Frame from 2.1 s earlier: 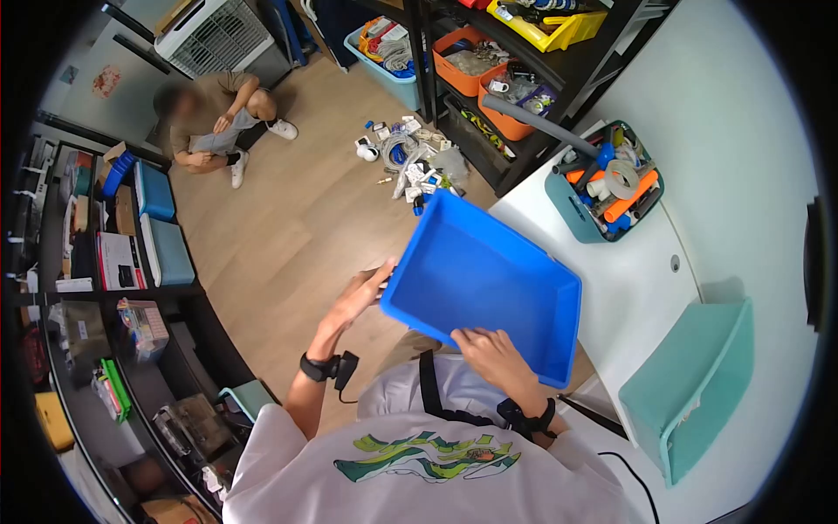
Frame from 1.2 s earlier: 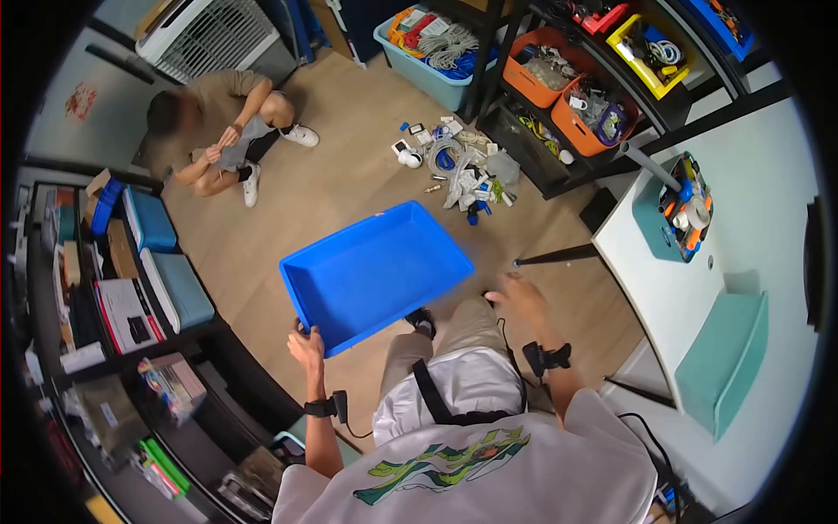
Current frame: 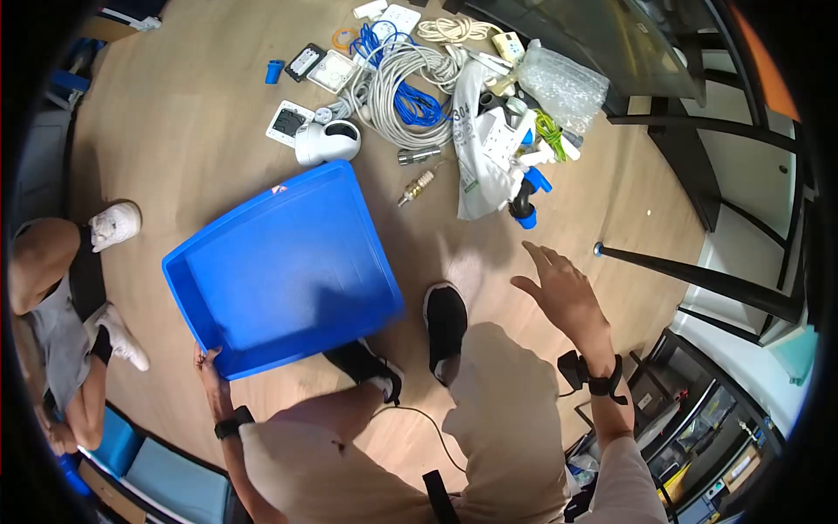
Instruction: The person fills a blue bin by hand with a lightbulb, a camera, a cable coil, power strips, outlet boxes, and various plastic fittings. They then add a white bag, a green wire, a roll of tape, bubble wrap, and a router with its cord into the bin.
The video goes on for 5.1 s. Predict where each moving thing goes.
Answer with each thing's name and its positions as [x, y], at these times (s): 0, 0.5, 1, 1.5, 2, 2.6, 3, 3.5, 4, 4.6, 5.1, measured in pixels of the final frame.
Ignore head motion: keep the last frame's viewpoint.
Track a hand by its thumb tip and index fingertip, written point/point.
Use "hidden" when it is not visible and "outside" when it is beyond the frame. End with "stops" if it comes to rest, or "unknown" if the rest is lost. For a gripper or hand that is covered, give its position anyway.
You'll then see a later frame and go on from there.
blue plastic bin: [284, 271] [312, 264] [329, 244] [327, 252] stops
chrome angle valve: [418, 155] [407, 163] [413, 162] [353, 316] [246, 273] stops
brass and silver valve cartridge: [416, 187] [416, 187] [416, 187] [416, 187] [412, 189] [344, 241] [370, 271] [370, 271] [370, 271] [370, 271] hidden
white dome camera: [327, 141] [327, 141] [327, 141] [327, 141] [327, 141] [327, 141] [334, 144] [290, 166] [221, 253] [298, 321] [300, 322]
grey cable coil with blue wire: [410, 96] [410, 96] [410, 96] [410, 96] [410, 96] [410, 96] [410, 96] [405, 84] [402, 81] [329, 233] [330, 254]
left hand: [217, 349]/[211, 333] [241, 323]/[233, 307] [270, 325]/[256, 313] [339, 315]/[335, 295] [257, 280]/[242, 289] [307, 240]/[274, 219] [320, 165]/[319, 125] [285, 188]/[269, 160] [232, 273]/[203, 252] [302, 342]/[282, 320] [265, 245]/[235, 224]
right hand: [514, 279]/[531, 244] [425, 168]/[426, 146] [439, 166]/[433, 148] [370, 310]/[358, 299] [414, 194]/[419, 174] [358, 237]/[346, 218] [399, 153]/[411, 108] [394, 143]/[398, 84] [390, 129]/[400, 80] [368, 288]/[338, 273] [364, 286]/[335, 275]

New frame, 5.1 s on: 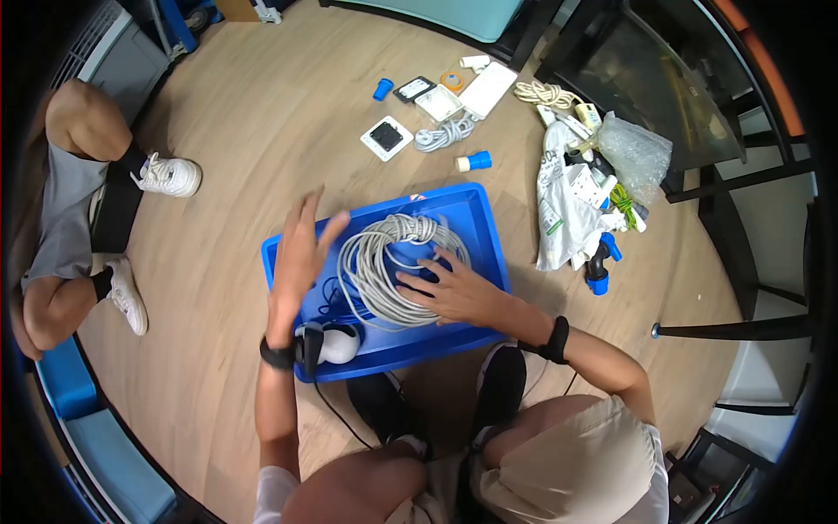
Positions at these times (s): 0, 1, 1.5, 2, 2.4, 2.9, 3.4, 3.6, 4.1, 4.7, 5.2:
white wall switch with black back: [386, 138] [306, 191] [320, 291] [323, 278] [326, 267] stops
white power strip with grey cord: [487, 89] [487, 89] [498, 101] [411, 160] [422, 209] [442, 221] [409, 245] stops
white square junction box: [439, 102] [445, 112] [469, 114] [455, 194] [447, 287] [452, 301] [462, 296] [467, 311] stops
short blue pipe cap: [479, 160] [479, 160] [479, 160] [479, 160] [479, 160] [479, 160] [479, 160] [527, 258] [516, 214] [501, 191] [464, 243]
small cream plastic fitting: [462, 164] [462, 164] [462, 164] [462, 164] [462, 164] [462, 164] [462, 164] [462, 164] [462, 164] [512, 152] [462, 202]
flat black drive with white label: [414, 89] [414, 89] [414, 89] [414, 89] [414, 89] [414, 89] [414, 89] [414, 89] [414, 89] [412, 91] [354, 123]
blue flanged pipe fitting: [382, 89] [382, 89] [382, 89] [382, 89] [382, 89] [382, 89] [382, 89] [382, 89] [382, 89] [389, 87] [334, 115]
left hand: [342, 222]/[316, 190] [321, 211]/[296, 171] [336, 306]/[301, 279] [381, 287]/[335, 221] [358, 297]/[357, 259] [435, 244]/[471, 198] [400, 271]/[415, 212] [408, 271]/[416, 214] [330, 130]/[296, 114] [406, 99]/[402, 85] [345, 131]/[339, 130]
right hand: [432, 314]/[405, 289] [472, 171]/[444, 136] [496, 171]/[481, 143] [501, 279]/[486, 250] [489, 320]/[478, 313] [492, 319]/[467, 314] [502, 305]/[476, 286] [533, 272]/[518, 245] [513, 234]/[518, 211] [501, 201]/[506, 175] [454, 255]/[471, 231]

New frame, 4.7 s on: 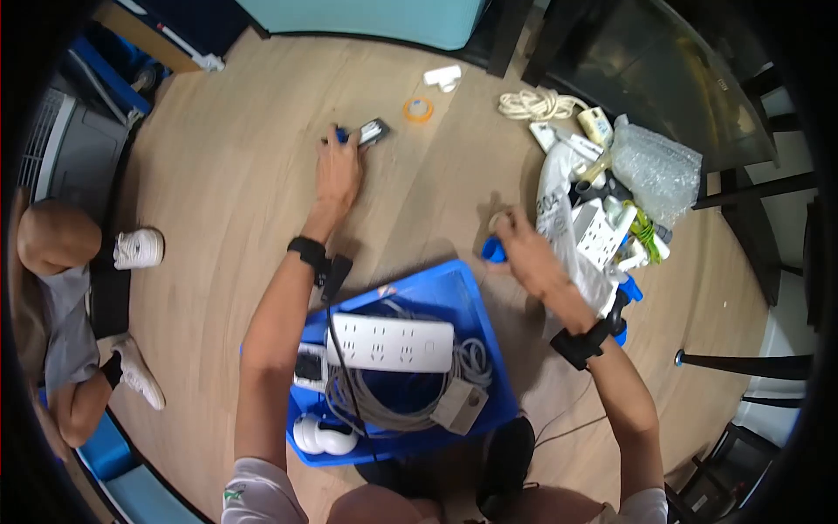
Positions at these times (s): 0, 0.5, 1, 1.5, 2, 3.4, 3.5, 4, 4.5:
short blue pipe cap: [494, 249] [451, 337] [428, 400] [427, 393] stops
small cream plastic fitting: [498, 221] [441, 322] [397, 399] hidden hidden hidden hidden hidden hidden
flat black drive with white label: [371, 132] [306, 192] [299, 385] [302, 393] stops
blue flanged pipe fitting: [340, 134] [278, 191] [272, 232] [272, 232] [272, 232] [290, 367] [289, 371] [299, 368] [299, 368]
orange tape roll: [418, 109] [418, 109] [418, 109] [418, 109] [418, 109] [387, 401] [388, 411] [398, 371] [403, 381]
white tee pipe fitting: [443, 77] [443, 77] [443, 77] [443, 77] [439, 78] [376, 373] [374, 389] [376, 375] [377, 373]
left hand: [363, 147]/[356, 129] [294, 210]/[290, 206] [290, 406]/[282, 391] [146, 377]/[145, 361] [280, 217]/[240, 188] [300, 377]/[277, 363] [296, 389]/[271, 372] [280, 402]/[267, 383] [271, 404]/[257, 382]
right hand: [495, 262]/[498, 230] [433, 367]/[453, 331] [412, 439]/[415, 396] [483, 380]/[497, 306] [443, 133]/[428, 67] [379, 429]/[362, 396] [379, 440]/[359, 408] [411, 403]/[394, 391] [578, 307]/[616, 263]

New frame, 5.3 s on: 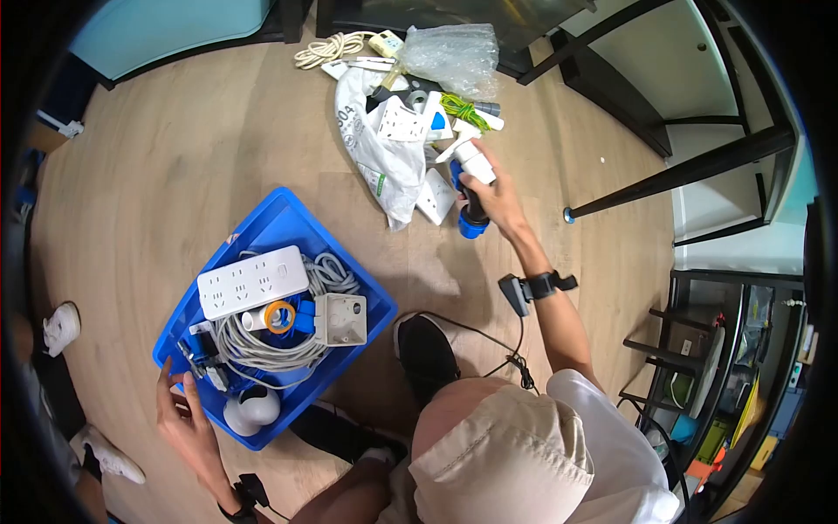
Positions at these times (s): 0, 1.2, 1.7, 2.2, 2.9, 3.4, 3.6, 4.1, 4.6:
black elbow fitting with blue ends: [471, 207] [251, 388] [247, 398] [226, 399] [197, 401] [202, 390] stops
white pipe coupling: [477, 164] [258, 421] [264, 438] [175, 376] [198, 316] stops
white slotted plastic bracket: [454, 144] [190, 373] [189, 349] [187, 347] stops
white printed bag: [381, 153] [381, 153] [381, 153] [381, 153] [381, 153] [381, 153] [380, 147] [384, 150] [380, 135]
left hand: [183, 376]/[166, 360] [181, 378]/[183, 373] [192, 376]/[163, 353] [214, 407]/[190, 394] [217, 416]/[209, 391] [206, 414]/[182, 382] [196, 413]/[167, 382] [206, 406]/[176, 377] [208, 400]/[184, 372]
right hand: [461, 180]/[466, 144] [270, 428]/[247, 433] [273, 434]/[252, 433] [180, 404]/[161, 369] [198, 346]/[167, 317] [424, 188]/[448, 148] [387, 225]/[415, 162] [399, 224]/[403, 194] [405, 220]/[402, 193]

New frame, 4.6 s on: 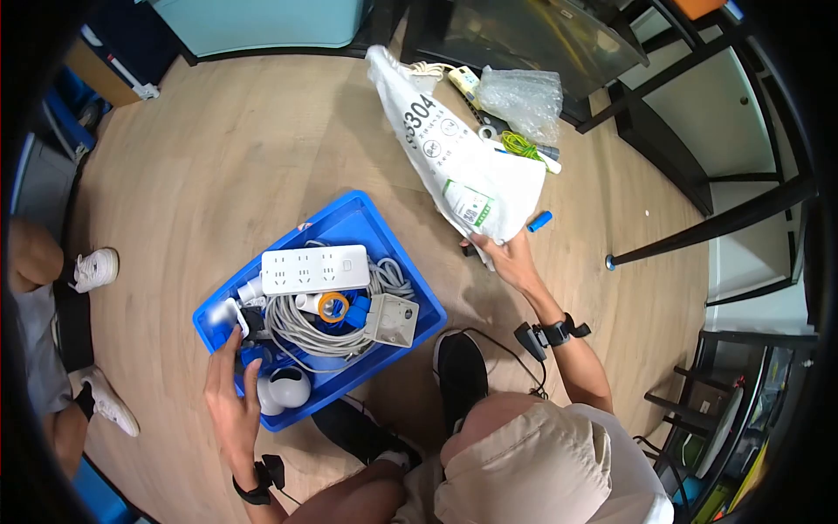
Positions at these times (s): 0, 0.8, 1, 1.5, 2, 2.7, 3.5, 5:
white printed bag: [458, 160] [277, 343] [291, 358] [288, 343] [307, 335] stops
small blue pipe connector: [540, 220] [540, 220] [540, 220] [540, 220] [567, 262] hidden hidden hidden
small white pipe plug: hidden [330, 177] [330, 177] [330, 177] [330, 177] [315, 162] hidden hidden
black round disc: hidden [410, 177] [410, 177] [410, 177] [410, 177] [410, 177] [408, 180] [334, 227]
white wall socket with black adapter and clear packet: [492, 236] [492, 236] [492, 236] [492, 236] [492, 236] [486, 234] [521, 223] [360, 261]
left hand: [251, 362]/[236, 330] [208, 356]/[210, 343] [248, 385]/[244, 382] [245, 379]/[226, 378] [227, 384]/[219, 395] [326, 161]/[287, 135] [398, 186]/[399, 167] [326, 276]/[335, 242]
right hand: [471, 237]/[470, 214] [410, 321]/[378, 312] [386, 310]/[352, 306] [481, 242]/[479, 211] [548, 266]/[567, 256] [461, 264]/[478, 207] [505, 226]/[518, 210] [363, 288]/[363, 241]

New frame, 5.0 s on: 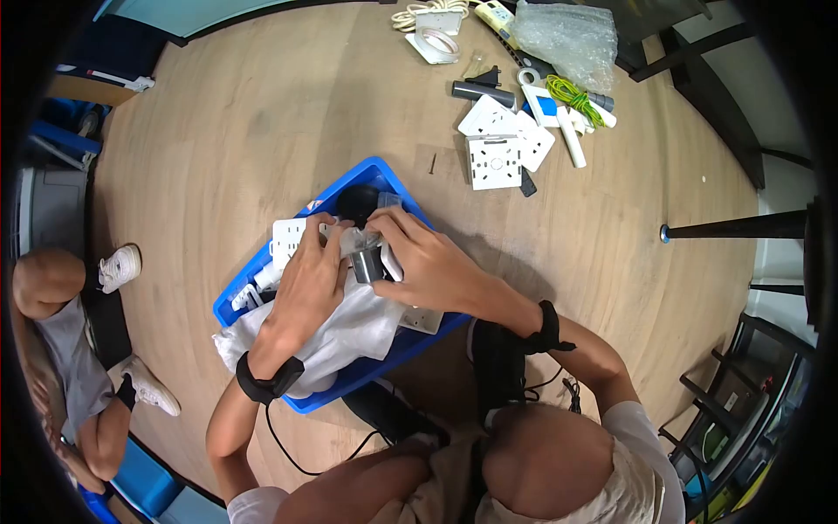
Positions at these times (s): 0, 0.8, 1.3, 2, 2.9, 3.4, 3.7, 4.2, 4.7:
small blue pipe connector: hidden [401, 221] [388, 203] [373, 181] stops
white wall socket with black adapter and clear packet: [373, 255] [372, 236] [396, 228] stops
small dark screw: [432, 162] [432, 162] [432, 162] [432, 162] [380, 185] hidden hidden hidden hidden
white outlet box with socket plates: [499, 149] [499, 149] [499, 149] [499, 149] [499, 149] [499, 149] [482, 147] [489, 193] [500, 173]
dark grey tube: [483, 93] [483, 93] [483, 93] [483, 93] [483, 93] [483, 93] [483, 93] [442, 156] [434, 167]
left hand: [340, 265]/[346, 226] [330, 234]/[327, 207] [320, 285]/[310, 266] [245, 323]/[241, 304] [247, 340]/[237, 317] [259, 349]/[249, 324] [271, 338]/[263, 311] [282, 338]/[274, 307] [268, 341]/[261, 314]
right hand: [380, 283]/[376, 228] [390, 222]/[385, 195] [397, 209]/[394, 172] [449, 151]/[449, 139] [389, 213]/[391, 204] [459, 161]/[467, 101] [475, 177]/[479, 99] [490, 224]/[459, 183] [492, 207]/[500, 161]

